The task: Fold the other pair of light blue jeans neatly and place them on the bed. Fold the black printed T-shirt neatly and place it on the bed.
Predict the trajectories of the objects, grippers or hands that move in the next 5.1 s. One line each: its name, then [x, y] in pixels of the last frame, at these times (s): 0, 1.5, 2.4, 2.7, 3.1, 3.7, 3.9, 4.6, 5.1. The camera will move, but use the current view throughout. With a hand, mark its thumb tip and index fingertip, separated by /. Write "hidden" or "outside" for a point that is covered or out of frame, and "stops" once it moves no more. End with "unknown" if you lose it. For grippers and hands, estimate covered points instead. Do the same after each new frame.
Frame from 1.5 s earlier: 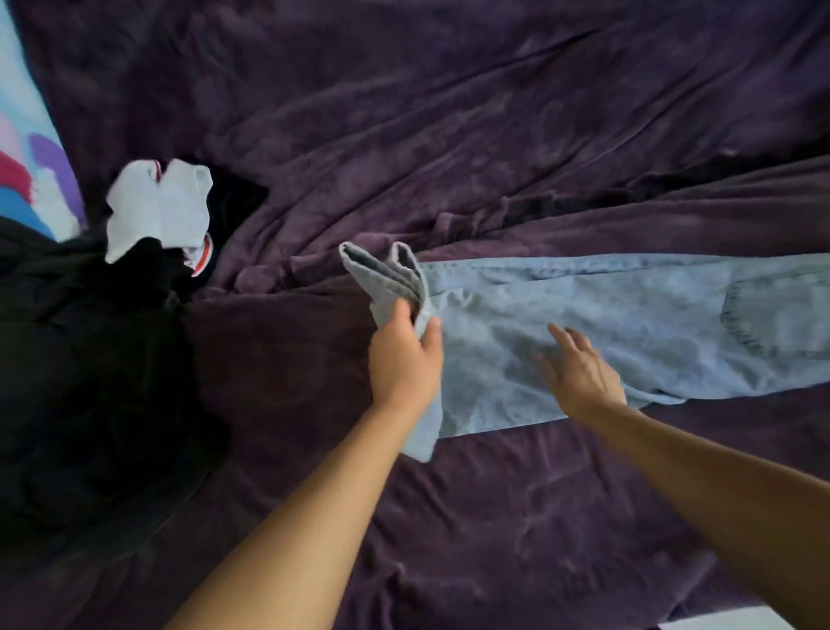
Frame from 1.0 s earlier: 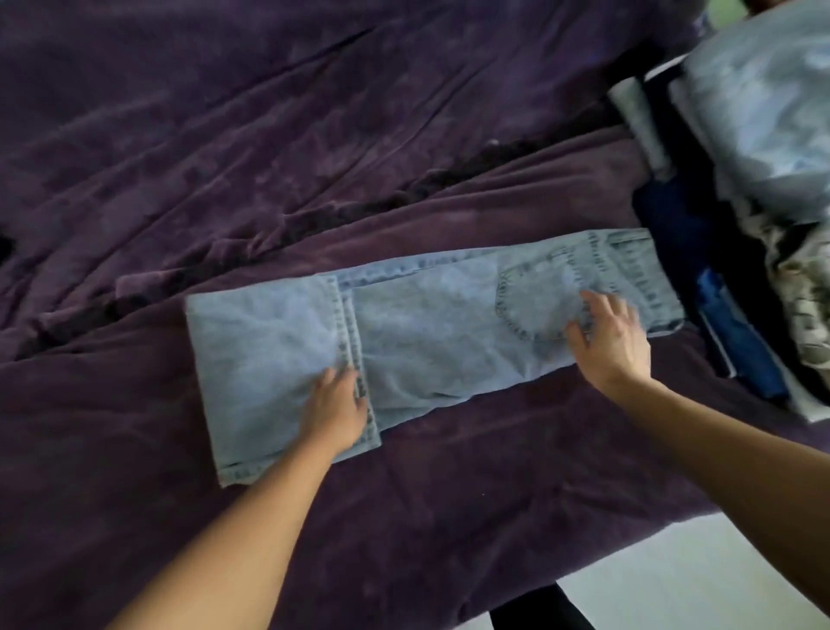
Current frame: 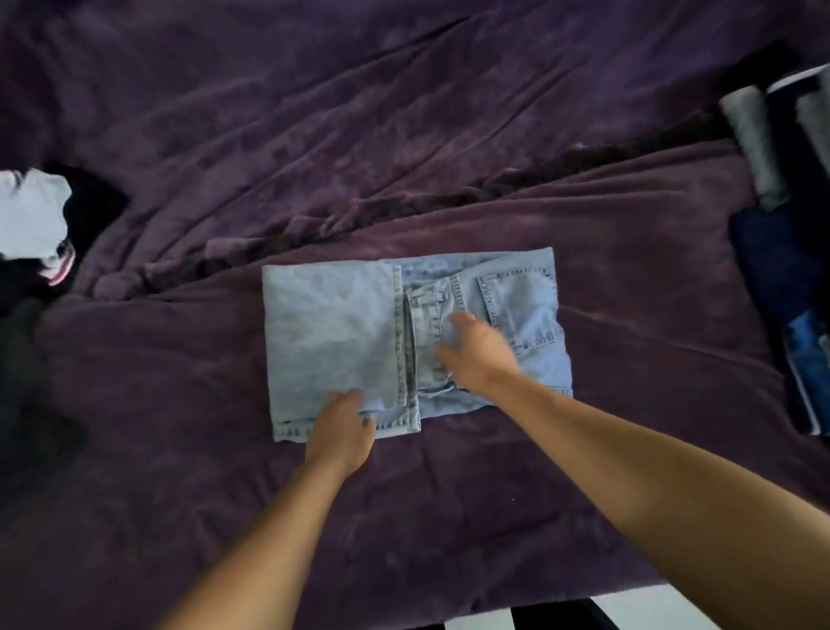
light blue jeans: [412, 340] [322, 349] [388, 457] [483, 547] outside outside outside outside outside
left hand: [367, 415]/[361, 395] [310, 379]/[283, 341] [345, 451]/[329, 419] [425, 522]/[409, 467] outside/[826, 452] outside outside outside outside/[820, 533]
right hand: [440, 346]/[452, 318] [348, 364]/[364, 321] [420, 444]/[442, 395] [531, 534]/[567, 474] outside outside outside outside outside

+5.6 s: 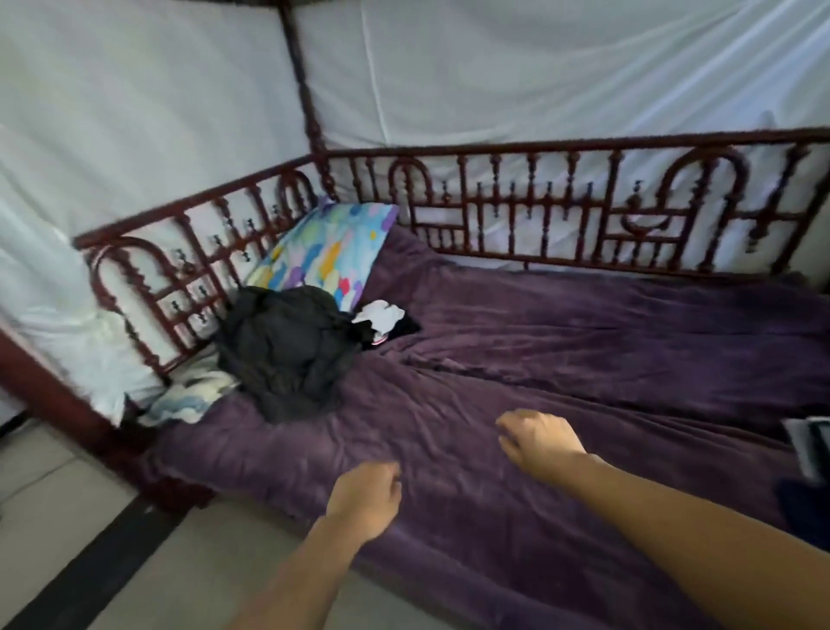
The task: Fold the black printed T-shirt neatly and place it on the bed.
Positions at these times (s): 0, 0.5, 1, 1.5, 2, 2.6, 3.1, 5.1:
black printed T-shirt with white sleeves: [383, 323] [383, 323] [383, 323] [383, 323] [384, 325] [330, 312] [274, 315] [311, 384]
left hand: [400, 474]/[398, 477] [236, 401]/[238, 401] [157, 391]/[162, 393] [201, 363]/[203, 368] [271, 336]/[275, 340] [246, 314]/[253, 317] [236, 297]/[244, 296] [297, 296]/[276, 284]
right hand: [499, 433]/[498, 420] [323, 362]/[326, 354] [260, 378]/[268, 374] [296, 369]/[304, 372] [355, 320]/[378, 315] [307, 300]/[302, 299] [245, 240]/[244, 244] [305, 207]/[290, 218]

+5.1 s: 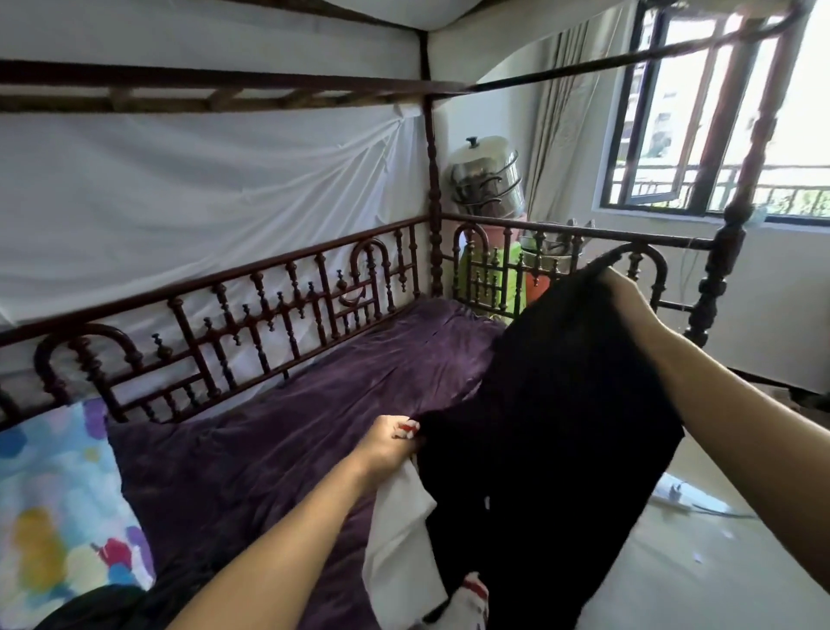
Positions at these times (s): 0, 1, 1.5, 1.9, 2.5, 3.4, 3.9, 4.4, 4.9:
black printed T-shirt with white sleeves: [545, 468] [384, 477] [386, 511] [384, 528] [397, 538] [460, 493] [443, 446] [510, 430] [527, 438]
left hand: [421, 442]/[409, 444] [245, 447]/[236, 439] [379, 366]/[368, 348] [341, 405]/[344, 408] [333, 509]/[313, 503] [318, 410]/[322, 408] [410, 328]/[397, 337] [495, 357]/[496, 358] [483, 405]/[482, 407]
right hand: [580, 276]/[571, 290] [481, 351]/[469, 360] [405, 419]/[415, 421] [480, 437]/[464, 437] [449, 405]/[436, 411] [532, 455]/[520, 451] [506, 403]/[500, 400] [583, 401]/[585, 411] [579, 404]/[581, 402]

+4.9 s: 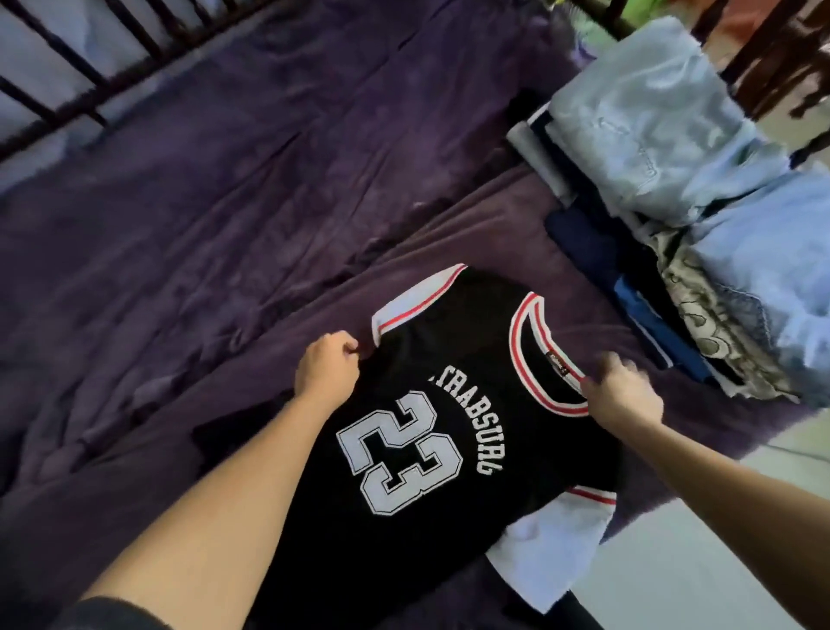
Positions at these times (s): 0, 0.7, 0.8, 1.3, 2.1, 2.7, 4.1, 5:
black printed T-shirt with white sleeves: [409, 455] [384, 434] [375, 422] [384, 422] [387, 434] [374, 378] [294, 381] [305, 386]
left hand: [350, 354]/[356, 348] [227, 399]/[224, 392] [214, 389]/[208, 382] [336, 467]/[337, 465] [327, 619]/[334, 600] [195, 477]/[200, 456] [231, 498]/[229, 480] [305, 429]/[304, 407]
right hand: [584, 377]/[598, 361] [412, 265]/[420, 258] [411, 242]/[415, 234] [461, 396]/[460, 396] [591, 526]/[586, 527] [439, 204]/[455, 225] [271, 416]/[274, 386] [286, 275]/[290, 259]

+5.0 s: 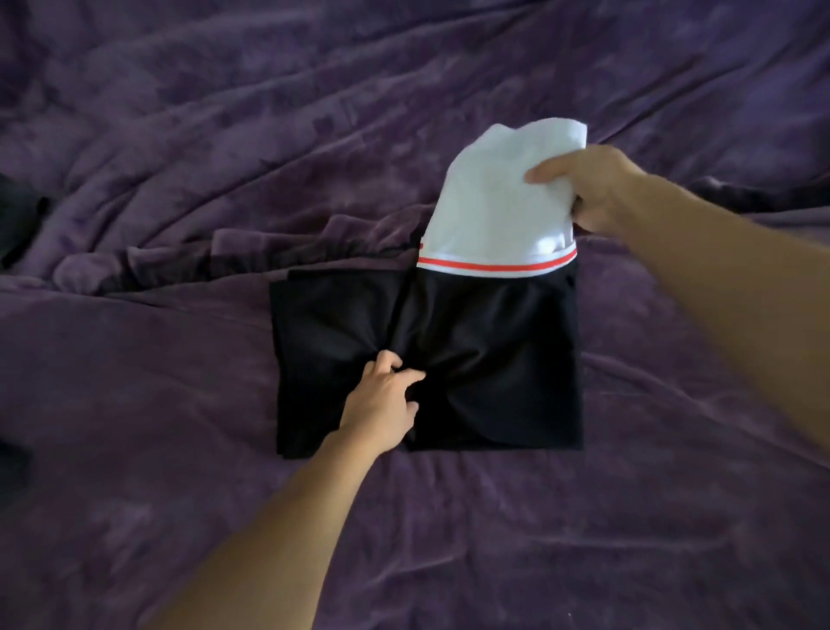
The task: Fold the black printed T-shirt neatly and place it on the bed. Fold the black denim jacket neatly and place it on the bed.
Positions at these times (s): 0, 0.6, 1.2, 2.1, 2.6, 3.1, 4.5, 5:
black printed T-shirt with white sleeves: [441, 344] [436, 369] [401, 381] [359, 388] [681, 619] outside outside hidden
left hand: [414, 397]/[421, 366] [420, 416]/[451, 373] [286, 438]/[294, 408] [310, 402]/[268, 349] [615, 595]/[621, 526] outside outside outside
right hand: [519, 186]/[526, 166] [567, 356]/[605, 324] [422, 346]/[469, 310] [387, 381]/[421, 333] [724, 589]/[764, 513] outside outside outside

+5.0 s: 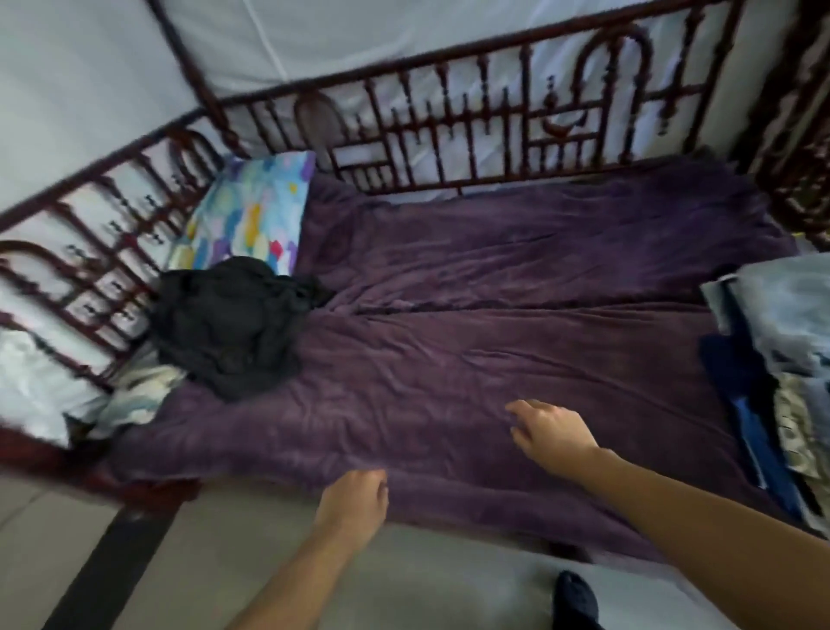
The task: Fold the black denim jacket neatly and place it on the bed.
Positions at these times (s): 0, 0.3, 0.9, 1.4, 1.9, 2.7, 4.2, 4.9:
black denim jacket: [233, 325] [233, 325] [233, 325] [233, 325] [242, 337] [195, 250] [276, 306] [468, 399]
left hand: [386, 481]/[383, 479] [270, 467]/[273, 467] [188, 396]/[191, 399] [203, 367]/[210, 362] [207, 373]/[215, 375] [40, 202]/[26, 173] [221, 140]/[227, 142] [530, 272]/[529, 267]
right hand: [511, 425]/[505, 404] [396, 398]/[394, 381] [282, 356]/[286, 349] [270, 340]/[277, 340] [272, 339]/[285, 320] [124, 153]/[129, 166] [247, 225]/[254, 261] [628, 406]/[624, 426]

